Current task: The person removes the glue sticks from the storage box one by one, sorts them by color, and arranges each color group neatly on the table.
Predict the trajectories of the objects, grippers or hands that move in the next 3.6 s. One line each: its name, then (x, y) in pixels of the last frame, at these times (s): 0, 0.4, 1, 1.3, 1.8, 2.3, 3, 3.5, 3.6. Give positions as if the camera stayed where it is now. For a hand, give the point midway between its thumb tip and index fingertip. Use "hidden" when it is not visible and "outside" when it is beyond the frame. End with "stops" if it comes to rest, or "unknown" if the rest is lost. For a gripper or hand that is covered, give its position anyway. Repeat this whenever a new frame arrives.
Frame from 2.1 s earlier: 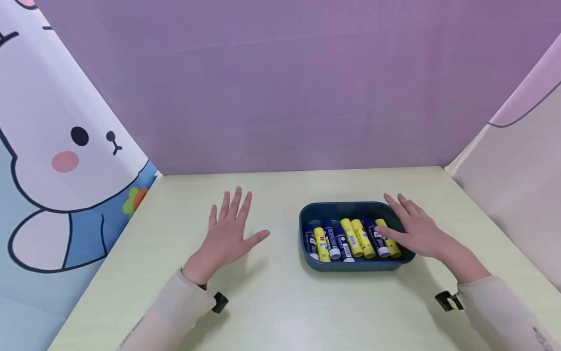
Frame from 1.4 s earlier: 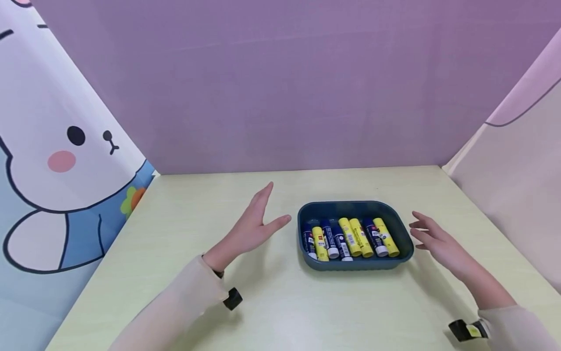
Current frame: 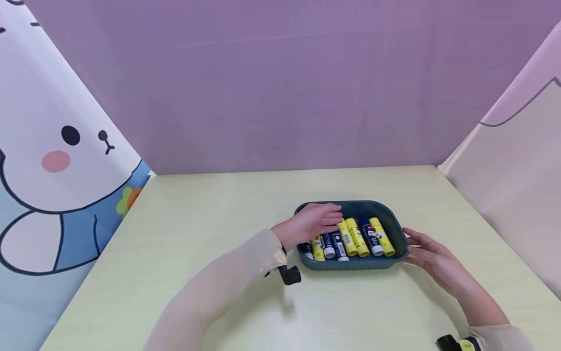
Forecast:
yellow glue stick: (357, 237) (357, 237) (364, 239) (373, 239) (375, 237) (376, 235) (370, 227) (361, 214) (357, 211)
left hand: (339, 207) (353, 219) (364, 229) (373, 238) (376, 236) (374, 231) (368, 222) (357, 208) (353, 205)

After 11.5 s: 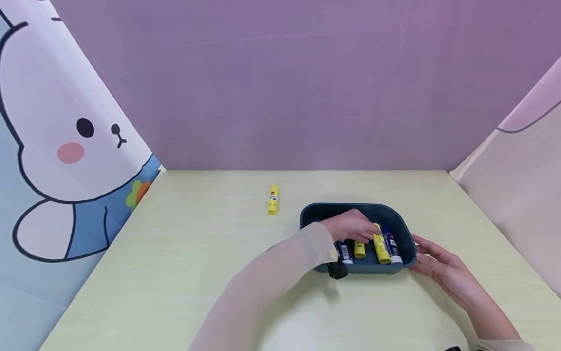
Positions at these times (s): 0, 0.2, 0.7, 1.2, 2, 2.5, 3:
yellow glue stick: (380, 245) (381, 245) (387, 246) (392, 255) (385, 238) (370, 217) (342, 197)
left hand: (379, 233) (379, 234) (385, 239) (392, 255) (388, 234) (369, 208) (340, 189)

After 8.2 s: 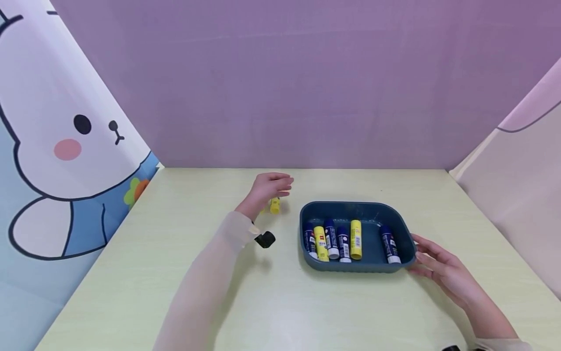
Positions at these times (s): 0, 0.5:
left hand: (289, 179) (312, 187)

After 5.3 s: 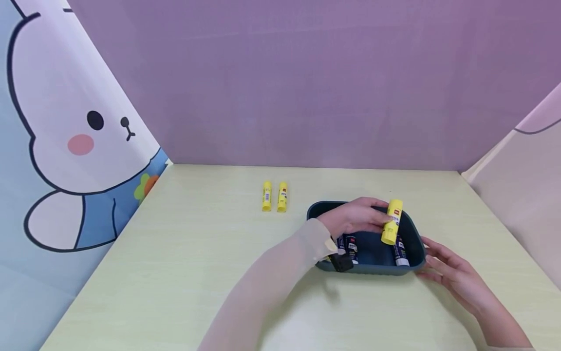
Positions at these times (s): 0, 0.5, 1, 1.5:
yellow glue stick: (392, 221) (381, 211) (359, 204) (342, 197)
left hand: (392, 214) (378, 203) (357, 196) (339, 190)

